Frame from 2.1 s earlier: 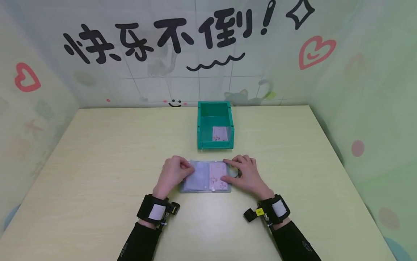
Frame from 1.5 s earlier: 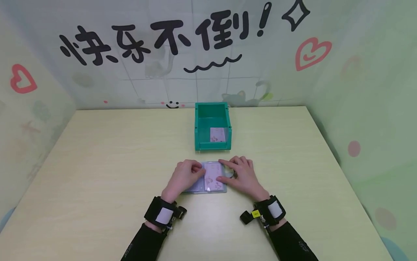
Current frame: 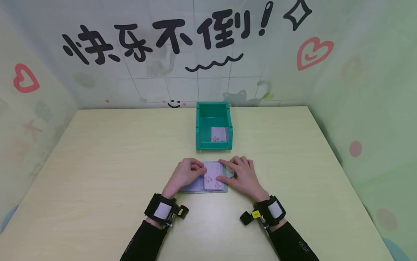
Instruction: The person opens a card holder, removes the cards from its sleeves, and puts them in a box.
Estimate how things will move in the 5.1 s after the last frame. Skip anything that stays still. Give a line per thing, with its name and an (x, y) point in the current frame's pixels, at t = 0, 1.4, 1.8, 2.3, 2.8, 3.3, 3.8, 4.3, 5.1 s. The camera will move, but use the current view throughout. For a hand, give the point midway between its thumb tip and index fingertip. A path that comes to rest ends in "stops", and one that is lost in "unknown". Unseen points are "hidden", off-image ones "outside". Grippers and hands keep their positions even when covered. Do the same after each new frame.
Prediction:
pink floral card: (213, 176) (206, 175) (197, 172) (196, 161) (203, 142) (212, 129) (216, 129) (216, 133) (218, 134)
left hand: (203, 167) (198, 166) (191, 162) (190, 151) (197, 136) (209, 127) (213, 127) (213, 137) (216, 141)

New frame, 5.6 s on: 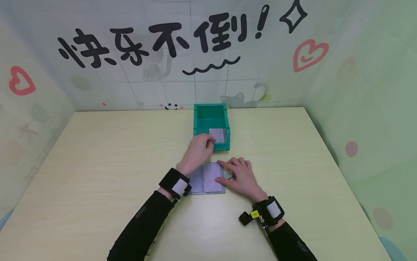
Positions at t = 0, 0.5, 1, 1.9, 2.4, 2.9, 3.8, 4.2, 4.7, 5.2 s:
left hand: (211, 143) (201, 163) (201, 172) (201, 163) (202, 160) (191, 165) (199, 169) stops
right hand: (215, 170) (214, 169) (213, 168) (210, 172) (207, 176) (210, 170) stops

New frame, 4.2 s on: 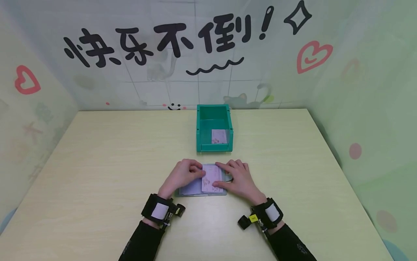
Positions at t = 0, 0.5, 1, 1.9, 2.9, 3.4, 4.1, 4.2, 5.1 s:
pink floral card: (211, 178) (211, 178) (209, 178) (203, 176) (205, 139) (214, 132) (217, 129) (217, 130) (220, 138)
left hand: (201, 169) (201, 170) (202, 169) (197, 167) (198, 136) (208, 129) (213, 129) (214, 132) (215, 146)
right hand: (212, 173) (212, 172) (213, 172) (220, 171) stops

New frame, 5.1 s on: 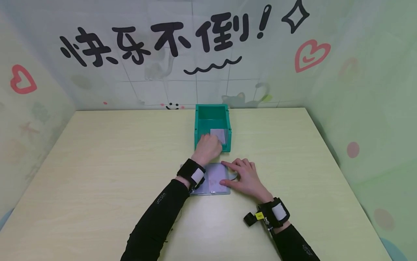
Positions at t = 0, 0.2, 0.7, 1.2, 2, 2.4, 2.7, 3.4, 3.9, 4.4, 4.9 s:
left hand: (213, 145) (215, 146) (209, 158) (201, 177) (200, 179) (199, 177) (198, 176) (198, 175) (194, 168) (188, 167) (203, 171)
right hand: (219, 171) (219, 171) (219, 170) (217, 169) (213, 168) (212, 167) (211, 167) (214, 170) (202, 180) (216, 172) (216, 172)

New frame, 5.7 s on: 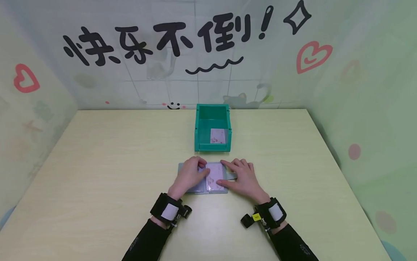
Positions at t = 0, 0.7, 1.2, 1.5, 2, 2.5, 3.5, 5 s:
pink floral card: (216, 177) (215, 177) (214, 176) (214, 177) (213, 177) (208, 177) (207, 142) (216, 133)
left hand: (205, 166) (205, 166) (205, 167) (204, 167) (205, 167) (200, 166) (201, 139) (216, 138)

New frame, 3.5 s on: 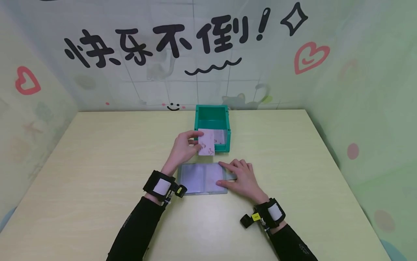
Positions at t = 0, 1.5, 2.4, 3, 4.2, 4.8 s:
pink floral card: (206, 142) (215, 133) stops
left hand: (200, 140) (215, 139) (210, 147) (198, 175) (198, 175) (196, 167)

